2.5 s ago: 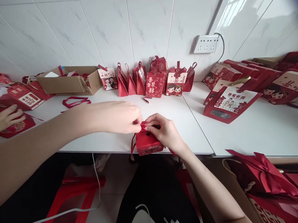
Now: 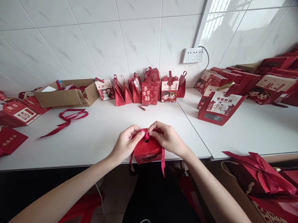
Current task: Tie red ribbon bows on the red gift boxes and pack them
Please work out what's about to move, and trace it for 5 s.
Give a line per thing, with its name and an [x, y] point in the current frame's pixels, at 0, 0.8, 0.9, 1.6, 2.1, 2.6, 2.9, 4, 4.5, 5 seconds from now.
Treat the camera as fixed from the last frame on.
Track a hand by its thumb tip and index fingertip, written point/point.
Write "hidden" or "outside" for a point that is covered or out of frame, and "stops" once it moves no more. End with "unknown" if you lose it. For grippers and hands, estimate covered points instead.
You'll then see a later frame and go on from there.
left hand: [145, 132]/[144, 136] [146, 133]/[143, 137] [146, 134]/[143, 137] [144, 133]/[140, 138] [143, 133]/[139, 139] [135, 138]/[132, 144] [138, 147]/[137, 149] [143, 153]/[142, 160] [142, 149]/[141, 149] [137, 142]/[133, 151]
right hand: [151, 132]/[148, 134] [163, 136]/[158, 140] [160, 130]/[155, 134] [148, 140]/[150, 141] [152, 138]/[150, 139] [166, 140]/[159, 142] [166, 144]/[164, 147] [137, 133]/[133, 126] [151, 144]/[160, 140] [162, 145]/[155, 143]

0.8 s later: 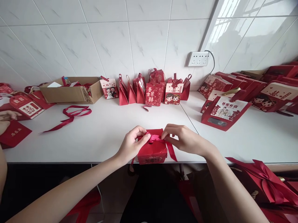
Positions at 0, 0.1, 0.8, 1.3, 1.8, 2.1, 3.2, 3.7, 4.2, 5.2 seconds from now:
left hand: [150, 134]/[147, 137] [150, 134]/[147, 137] [148, 134]/[144, 139] [148, 134]/[143, 139] [140, 138]/[136, 144] [142, 147]/[141, 149] [147, 153]/[146, 160] [146, 150]/[145, 149] [142, 142]/[136, 151] [142, 144]/[137, 152]
right hand: [167, 137]/[163, 142] [165, 131]/[160, 136] [152, 140]/[154, 142] [157, 138]/[154, 140] [171, 142]/[163, 143] [170, 146]/[168, 148] [142, 133]/[137, 126] [156, 144]/[165, 141] [167, 146]/[159, 144] [169, 141]/[173, 143]

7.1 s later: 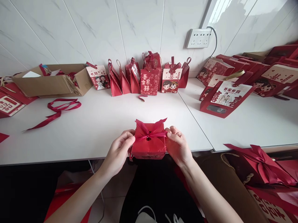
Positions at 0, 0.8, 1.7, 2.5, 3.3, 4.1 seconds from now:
red hexagonal gift box with ribbon bow: [149, 140] [164, 132] [167, 136] stops
left hand: [136, 136]/[133, 146] [133, 141]/[140, 144] [157, 127]/[167, 128] [165, 128]/[165, 131] [169, 128]/[164, 132] [165, 127]/[164, 130]
right hand: [167, 133]/[175, 136] [190, 138]/[197, 121] [172, 153]/[173, 155] [182, 141]/[184, 151] [179, 149]/[185, 167] [157, 160]/[158, 180]

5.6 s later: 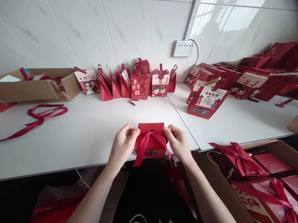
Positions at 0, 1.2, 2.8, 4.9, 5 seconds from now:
red hexagonal gift box with ribbon bow: [151, 141] [150, 139] [155, 140] [182, 159] [188, 152]
left hand: [139, 129]/[133, 138] [141, 130]/[137, 139] [142, 132]/[136, 142] [204, 197]/[197, 204] [192, 192]/[184, 198]
right hand: [163, 126]/[168, 139] [150, 145]/[147, 137] [167, 126]/[172, 139] unknown

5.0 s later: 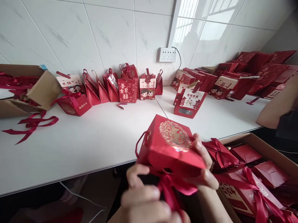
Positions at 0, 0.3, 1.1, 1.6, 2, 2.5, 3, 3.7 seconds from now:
red hexagonal gift box with ribbon bow: [171, 152] [152, 142] [159, 150] [157, 151] [163, 149] [165, 151] [167, 151] [170, 151]
left hand: [173, 189]/[167, 196] [132, 144]/[138, 152] [128, 146]/[128, 150] [133, 148]/[135, 158] [164, 176]/[166, 183] [166, 182]/[167, 192] [164, 181]/[166, 193] [144, 153]/[147, 159]
right hand: [166, 164]/[182, 143] [152, 161]/[135, 153] [161, 164]/[178, 124] [162, 166]/[175, 126] [165, 161]/[183, 125] [168, 160]/[187, 127] [169, 161]/[187, 126] [172, 168]/[188, 126]

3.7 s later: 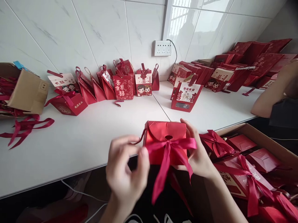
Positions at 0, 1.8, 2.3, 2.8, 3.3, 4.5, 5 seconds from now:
red hexagonal gift box with ribbon bow: [166, 144] outside [253, 137] [251, 134] [225, 138] [128, 107] [116, 106]
left hand: [141, 147]/[144, 153] [152, 138]/[156, 128] [148, 139]/[154, 127] [149, 140]/[159, 127] [149, 140]/[157, 127] [156, 140]/[158, 137] [137, 119]/[138, 124]
right hand: [170, 160]/[183, 119] outside [247, 142]/[270, 133] [244, 138]/[268, 131] [224, 151]/[233, 136] [131, 115]/[136, 96] [193, 81]/[200, 73]

